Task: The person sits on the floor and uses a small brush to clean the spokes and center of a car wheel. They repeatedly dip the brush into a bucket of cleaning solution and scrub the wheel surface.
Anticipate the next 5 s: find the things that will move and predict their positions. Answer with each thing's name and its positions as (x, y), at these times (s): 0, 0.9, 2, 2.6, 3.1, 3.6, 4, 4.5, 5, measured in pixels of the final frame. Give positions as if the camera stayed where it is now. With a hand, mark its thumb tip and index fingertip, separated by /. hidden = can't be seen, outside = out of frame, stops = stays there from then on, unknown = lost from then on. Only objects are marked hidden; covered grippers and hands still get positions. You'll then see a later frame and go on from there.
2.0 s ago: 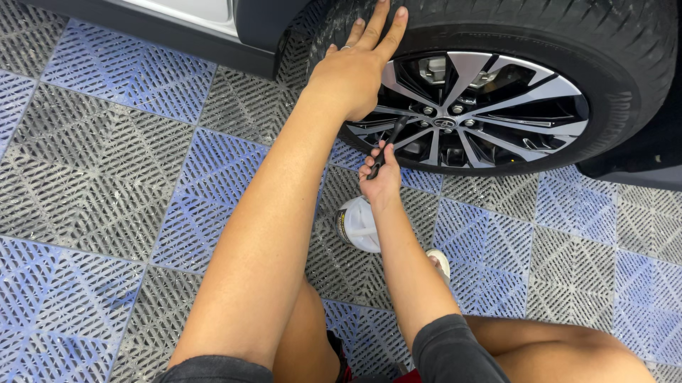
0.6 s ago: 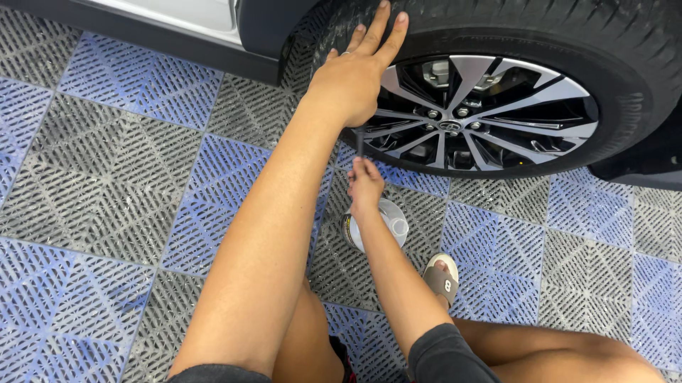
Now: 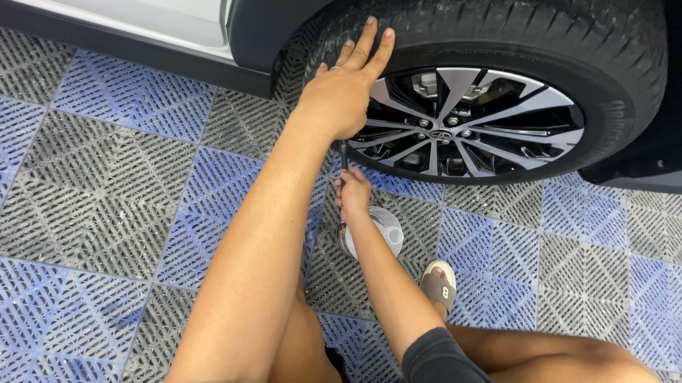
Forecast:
black detailing brush with tan bristles: (344, 157) (351, 162) (351, 160) (348, 157) (381, 154) (383, 153) (395, 152) (392, 160) (431, 174)
right hand: (342, 171)/(343, 168) (345, 173)/(352, 161) (344, 171)/(345, 165) (341, 173)/(348, 158) (371, 173)/(381, 160) (380, 150)/(377, 148) (378, 168)/(384, 159) (382, 171)/(391, 160) (435, 193)/(439, 180)

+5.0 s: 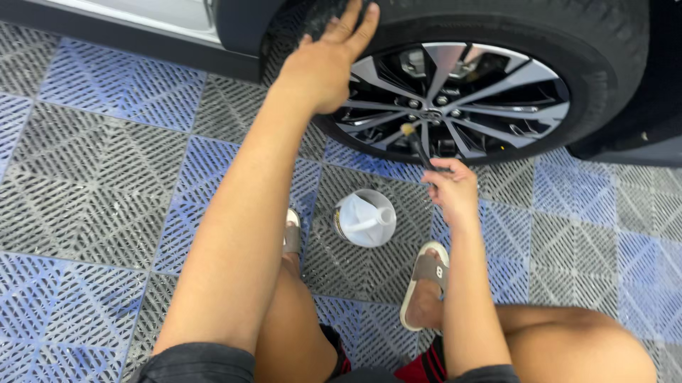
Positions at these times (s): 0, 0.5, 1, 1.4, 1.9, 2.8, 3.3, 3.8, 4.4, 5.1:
black detailing brush with tan bristles: (423, 156) (380, 220) (418, 202) (455, 176) (457, 141) (455, 153) (491, 155) (465, 150) (450, 147) (437, 149)
left hand: (329, 82)/(374, 8) (320, 81)/(359, 6) (338, 43)/outside (388, 70)/outside outside outside outside outside outside outside
right hand: (427, 175)/(432, 162) (382, 225)/(374, 215) (430, 197)/(428, 198) (459, 187)/(458, 177) (443, 149)/(451, 140) (440, 163)/(449, 154) (471, 169)/(479, 163) (444, 166)/(454, 159) (446, 154)/(448, 146) (433, 161)/(435, 153)

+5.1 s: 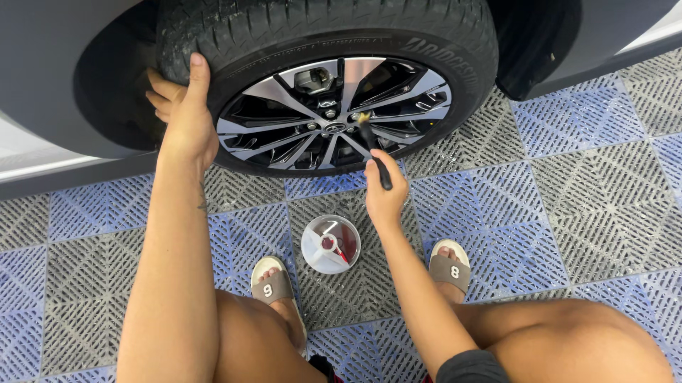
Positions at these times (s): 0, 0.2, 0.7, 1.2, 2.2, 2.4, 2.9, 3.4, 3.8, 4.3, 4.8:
black detailing brush with tan bristles: (374, 151) (371, 148) (365, 158) (372, 149) (367, 145) (369, 152) (377, 151) (377, 156) (373, 165) (375, 155) (364, 177)
left hand: (196, 61)/(148, 74) (197, 60)/(150, 71) (205, 60)/(156, 72) (208, 59)/(159, 71) (211, 60)/(164, 73) (214, 60)/(163, 71) (218, 58)/(168, 70) (220, 60)/(169, 69) (219, 60)/(168, 70) (222, 57)/(171, 68) (227, 56)/(175, 67)
right hand: (374, 164)/(374, 155) (397, 163)/(386, 156) (354, 183)/(358, 167) (372, 181)/(370, 166) (373, 174)/(370, 156) (381, 180)/(372, 161) (391, 170)/(382, 153) (380, 178)/(384, 161) (382, 172)/(370, 163) (380, 177)/(381, 159) (370, 187)/(362, 171)

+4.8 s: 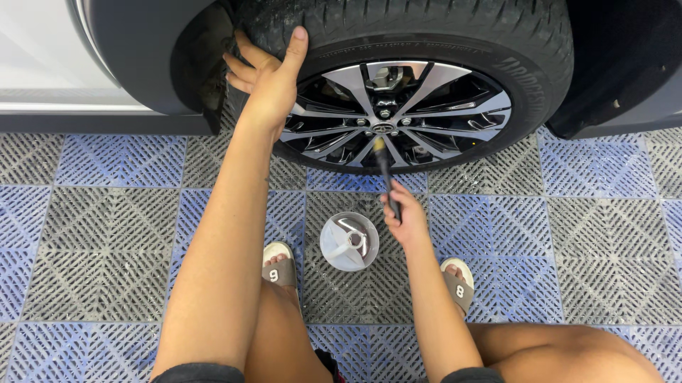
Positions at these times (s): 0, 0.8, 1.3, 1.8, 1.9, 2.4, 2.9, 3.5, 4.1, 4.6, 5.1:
black detailing brush with tan bristles: (388, 181) (374, 166) (382, 164) (379, 157) (394, 154) (422, 158) (377, 236) (413, 200) (471, 153) (425, 163) (427, 152)
left hand: (300, 35)/(237, 34) (303, 34)/(238, 32) (306, 35)/(242, 35) (307, 35)/(242, 34) (308, 36)/(243, 35) (309, 33)/(243, 29) (309, 35)/(244, 30) (300, 33)/(238, 30) (286, 33)/(224, 32) (289, 36)/(227, 32) (284, 35)/(222, 30)
right hand: (393, 192)/(387, 175) (381, 175)/(368, 165) (381, 183)/(387, 168) (384, 181)/(388, 163) (394, 179)/(399, 162) (417, 181)/(426, 166) (394, 242)/(383, 231) (439, 213)/(432, 200) (468, 182)/(474, 171) (427, 182)/(433, 171) (428, 174)/(434, 161)

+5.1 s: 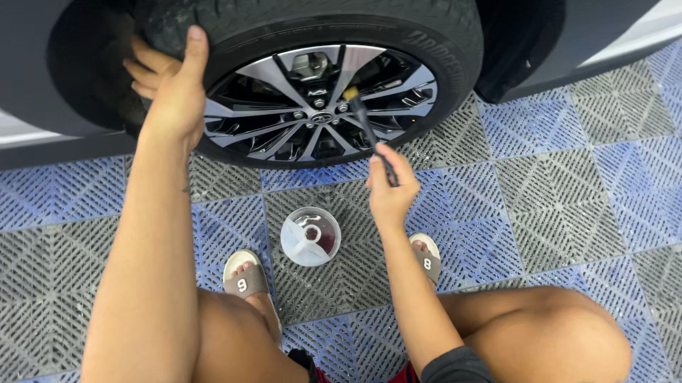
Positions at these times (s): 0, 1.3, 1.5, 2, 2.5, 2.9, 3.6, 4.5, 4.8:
black detailing brush with tan bristles: (371, 136) (381, 110) (386, 113) (434, 133) (368, 146) (366, 139) (414, 140) (436, 142) (408, 148)
left hand: (197, 35)/(131, 38) (191, 35)/(126, 40) (191, 37)/(126, 42) (195, 35)/(128, 39) (191, 37)/(126, 39) (189, 35)/(123, 39) (203, 46)/(116, 21) (242, 54)/(219, 13) (243, 53)/(217, 6)
right hand: (375, 158)/(379, 144) (401, 131)/(387, 120) (406, 141)/(398, 130) (429, 163)/(436, 150) (372, 164)/(375, 154) (355, 159)/(367, 141) (406, 154)/(415, 142) (426, 156)/(434, 145) (402, 163)/(410, 153)

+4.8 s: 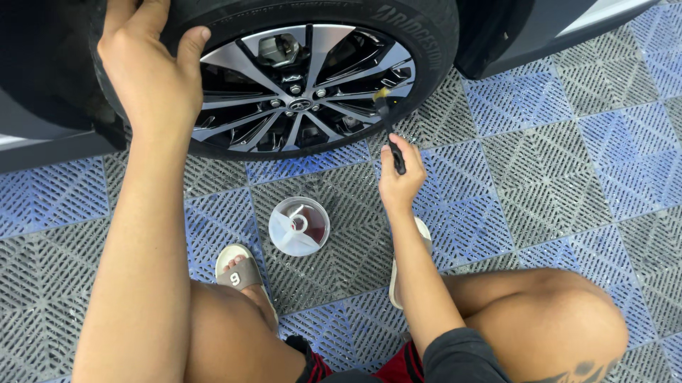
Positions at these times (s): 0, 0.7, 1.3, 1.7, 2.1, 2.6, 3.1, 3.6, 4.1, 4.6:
black detailing brush with tan bristles: (391, 131) (361, 130) (359, 117) (357, 122) (356, 125) (396, 107) (400, 121) (416, 115) (387, 120) (390, 113)
right hand: (387, 147)/(394, 136) (357, 148)/(361, 138) (377, 125)/(367, 116) (372, 138)/(367, 128) (375, 144)/(373, 135) (393, 119)/(400, 109) (390, 142)/(396, 128) (403, 139)/(409, 129) (377, 144)/(384, 135) (404, 136)/(399, 124)

